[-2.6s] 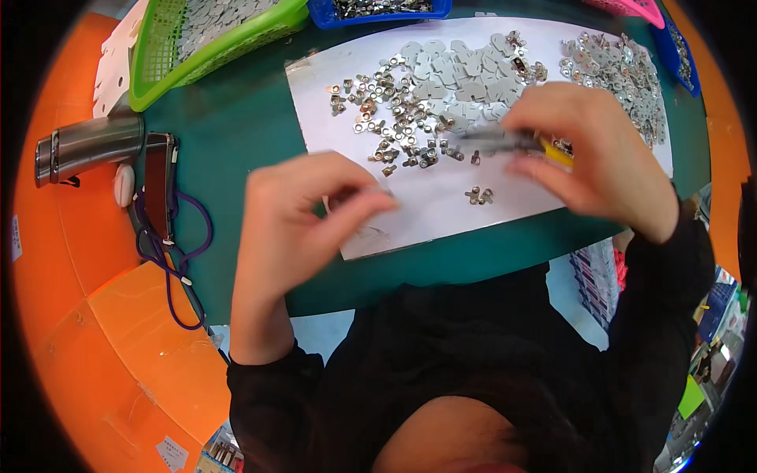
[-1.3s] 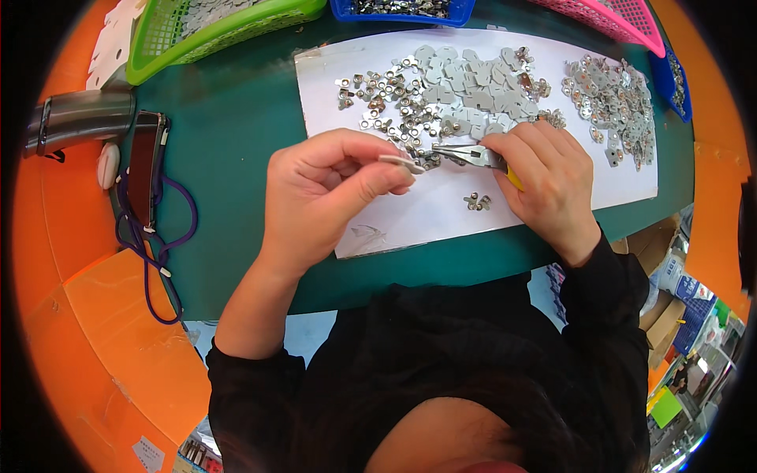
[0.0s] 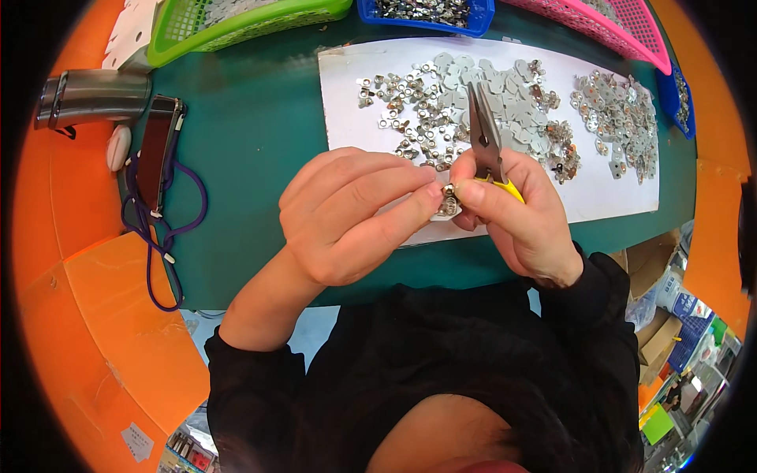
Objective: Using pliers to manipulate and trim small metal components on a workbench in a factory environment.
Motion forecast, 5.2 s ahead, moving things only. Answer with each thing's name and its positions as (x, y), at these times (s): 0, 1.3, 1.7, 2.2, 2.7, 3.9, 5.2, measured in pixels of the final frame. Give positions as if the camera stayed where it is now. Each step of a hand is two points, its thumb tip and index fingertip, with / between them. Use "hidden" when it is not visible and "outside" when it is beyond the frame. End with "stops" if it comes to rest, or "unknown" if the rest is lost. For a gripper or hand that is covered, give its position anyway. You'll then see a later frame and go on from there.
yellow-handled needle-nose pliers: (487, 151) (471, 165) (475, 190) (492, 194) (462, 173) (461, 172) (463, 183)
flat grey plate: (446, 214) (436, 221) (425, 203) (392, 189) (375, 188) (379, 171) (378, 139)
small shiny metal clip: (448, 197) (441, 213) (429, 199) (412, 180) (397, 179) (398, 168) hidden
left hand: (417, 200)/(430, 187) (414, 200)/(426, 195) (419, 194)/(427, 178) (405, 188)/(397, 168) (374, 183)/(371, 168) (370, 183)/(365, 171) (373, 136)/(392, 144)
right hand: (457, 189)/(451, 187) (449, 203)/(453, 198) (462, 195)/(458, 176) (469, 192)/(458, 153) (459, 182)/(460, 126) (452, 193)/(458, 135) (478, 199)/(463, 217)

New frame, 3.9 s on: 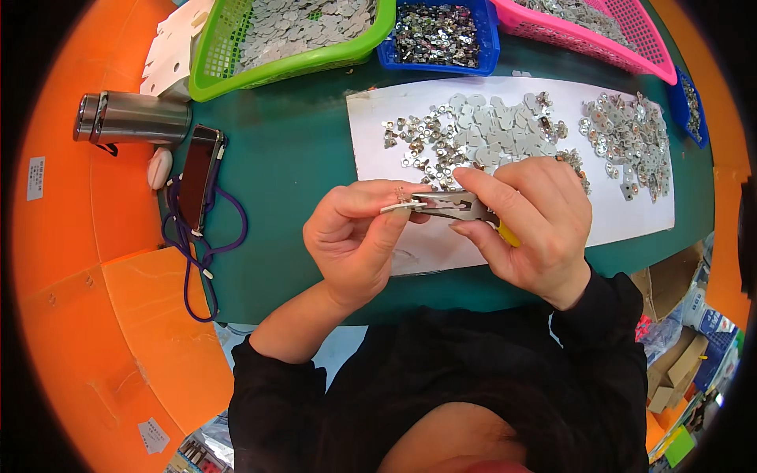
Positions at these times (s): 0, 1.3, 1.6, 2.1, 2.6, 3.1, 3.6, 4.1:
yellow-handled needle-nose pliers: (473, 206) (474, 215) (467, 222) (458, 209) (463, 204) (461, 204) (461, 207) (613, 125)
flat grey plate: (401, 207) (401, 178) (405, 184) (411, 178) (412, 179) (410, 180) (412, 180) (599, 90)
left hand: (393, 217)/(389, 207) (396, 176)/(413, 182) (407, 190)/(421, 194) (411, 180)/(416, 188) (407, 183)/(417, 195) (404, 185)/(416, 194) (407, 186)/(418, 195) (390, 169)/(408, 168)
right hand: (467, 224)/(468, 174) (485, 230)/(476, 245) (478, 203)/(463, 266) (470, 224)/(464, 222) (473, 214)/(462, 213) (471, 212)/(460, 215) (470, 221)/(460, 220) (622, 148)/(613, 145)

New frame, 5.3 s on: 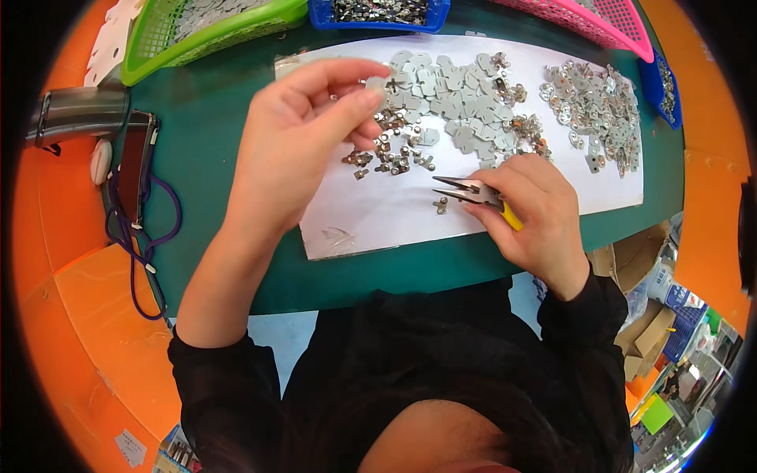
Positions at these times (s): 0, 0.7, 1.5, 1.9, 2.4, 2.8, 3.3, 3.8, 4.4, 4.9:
yellow-handled needle-nose pliers: (485, 194) (454, 126) (471, 169) (458, 198) (463, 164) (461, 170) (459, 178) (459, 178) (430, 218) (416, 203)
flat grey plate: (376, 90) (381, 147) (412, 191) (410, 191) (387, 171) (390, 175) (399, 181) (376, 176) (374, 192) hidden
small shiny metal clip: hidden (407, 155) (418, 188) (413, 183) (383, 162) (392, 167) hidden hidden hidden hidden
left hand: (382, 96)/(388, 80) (376, 155)/(364, 142) (399, 191)/(401, 160) (396, 190)/(406, 167) (378, 177)/(376, 150) (378, 178)/(374, 156) (377, 173)/(389, 159) (365, 176)/(362, 179) (367, 181)/(365, 190) (359, 173)/(359, 183)
right hand: (482, 202)/(486, 180) (417, 160)/(424, 159) (437, 184)/(432, 174) (456, 208)/(434, 181) (457, 182)/(462, 141) unknown

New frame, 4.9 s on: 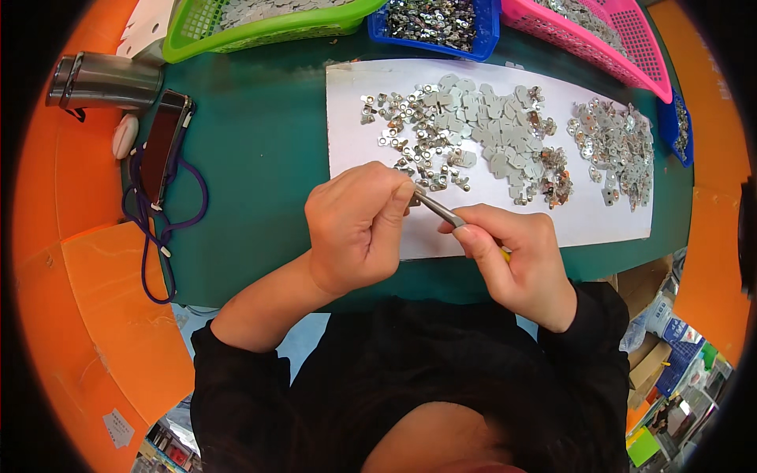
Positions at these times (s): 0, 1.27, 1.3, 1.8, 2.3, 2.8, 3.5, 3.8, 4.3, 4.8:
yellow-handled needle-nose pliers: (452, 219) (490, 219) (489, 218) (492, 215) (493, 183) (488, 172) (505, 226) (565, 230) (497, 216) (489, 221)
flat grey plate: hidden (438, 217) (437, 216) (442, 213) (378, 133) (351, 114) (455, 300) (464, 263) (455, 240) (445, 216)
small shiny metal clip: (471, 225) (471, 225) (471, 225) (471, 225) (471, 225) (471, 225) (471, 225) (471, 225) (467, 191) hidden
left hand: (405, 184)/(404, 194) (431, 205)/(425, 218) (430, 204)/(425, 216) (428, 210)/(424, 216) (356, 120)/(374, 125) (326, 104)/(353, 116) (445, 298)/(442, 283) (450, 266)/(448, 254) (445, 239)/(439, 229) (439, 217)/(433, 207)
right hand: (462, 230)/(448, 232) (507, 231)/(509, 215) (506, 230)/(507, 214) (508, 227)/(507, 205) (486, 192)/(492, 174) (487, 187)/(485, 165) (527, 230)/(506, 199) (553, 224)/(560, 203) (518, 225)/(495, 180) (512, 230)/(487, 188)

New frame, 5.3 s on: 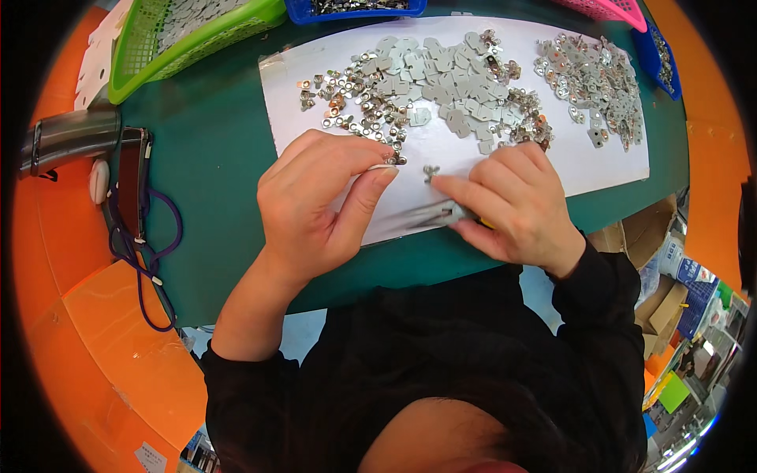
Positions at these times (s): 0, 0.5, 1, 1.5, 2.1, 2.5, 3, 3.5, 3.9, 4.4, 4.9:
yellow-handled needle-nose pliers: (450, 213) (452, 219) (453, 232) (453, 234) (463, 215) (472, 238) (497, 177) (465, 230) (476, 209) (502, 168) (452, 162)
flat grey plate: (383, 168) (418, 210) hidden hidden (409, 196) (404, 187) (401, 169) (415, 182) (406, 169) (253, 112) (336, 131)
small shiny metal clip: (431, 173) (424, 182) hidden hidden (452, 187) (457, 202) hidden hidden hidden hidden hidden
left hand: (384, 167)/(381, 160) (406, 214)/(401, 208) (406, 220)/(403, 215) (415, 225)/(411, 211) (409, 202)/(403, 195) (402, 194)/(400, 183) (405, 183)/(406, 173) (398, 177)/(417, 190) (392, 168)/(415, 171) (238, 122)/(279, 113) (305, 135)/(342, 131)
right hand: (470, 219)/(443, 176) (464, 227)/(442, 186) (469, 237)/(445, 203) (468, 238)/(446, 205) (481, 215)/(460, 195) (484, 221)/(467, 209) (492, 176)/(476, 157) (454, 186)/(439, 175) (440, 181)/(429, 170) (496, 164)/(476, 134) (473, 166)/(455, 146)

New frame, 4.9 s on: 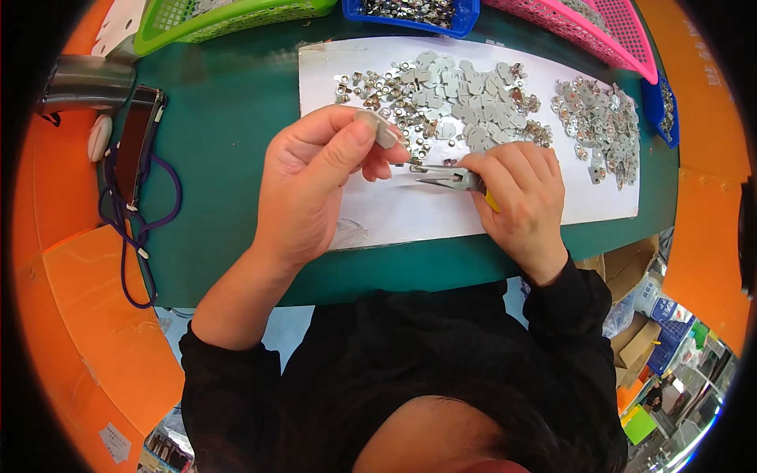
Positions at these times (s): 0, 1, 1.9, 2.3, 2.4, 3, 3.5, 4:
yellow-handled needle-nose pliers: (464, 179) (457, 160) (475, 147) (468, 143) (463, 136) (463, 129) (593, 116) (462, 197)
flat grey plate: (378, 129) (381, 128) (417, 185) (412, 172) (409, 170) (408, 170) (372, 126) (372, 123)
small shiny metal clip: hidden (405, 138) (431, 171) (430, 167) (428, 166) hidden hidden hidden
left hand: (349, 126)/(382, 130) (358, 125)/(389, 131) (415, 193)/(421, 186) (408, 184)/(416, 174) (407, 181)/(415, 171) (406, 173)/(406, 166) (365, 126)/(374, 125) (363, 125)/(372, 121)
right hand: (482, 185)/(470, 164) (464, 174)/(468, 154) (444, 178)/(428, 168) (436, 167)/(429, 155) (435, 166)/(426, 155) (444, 158)/(432, 148) (604, 145)/(574, 110) (477, 205)/(459, 162)

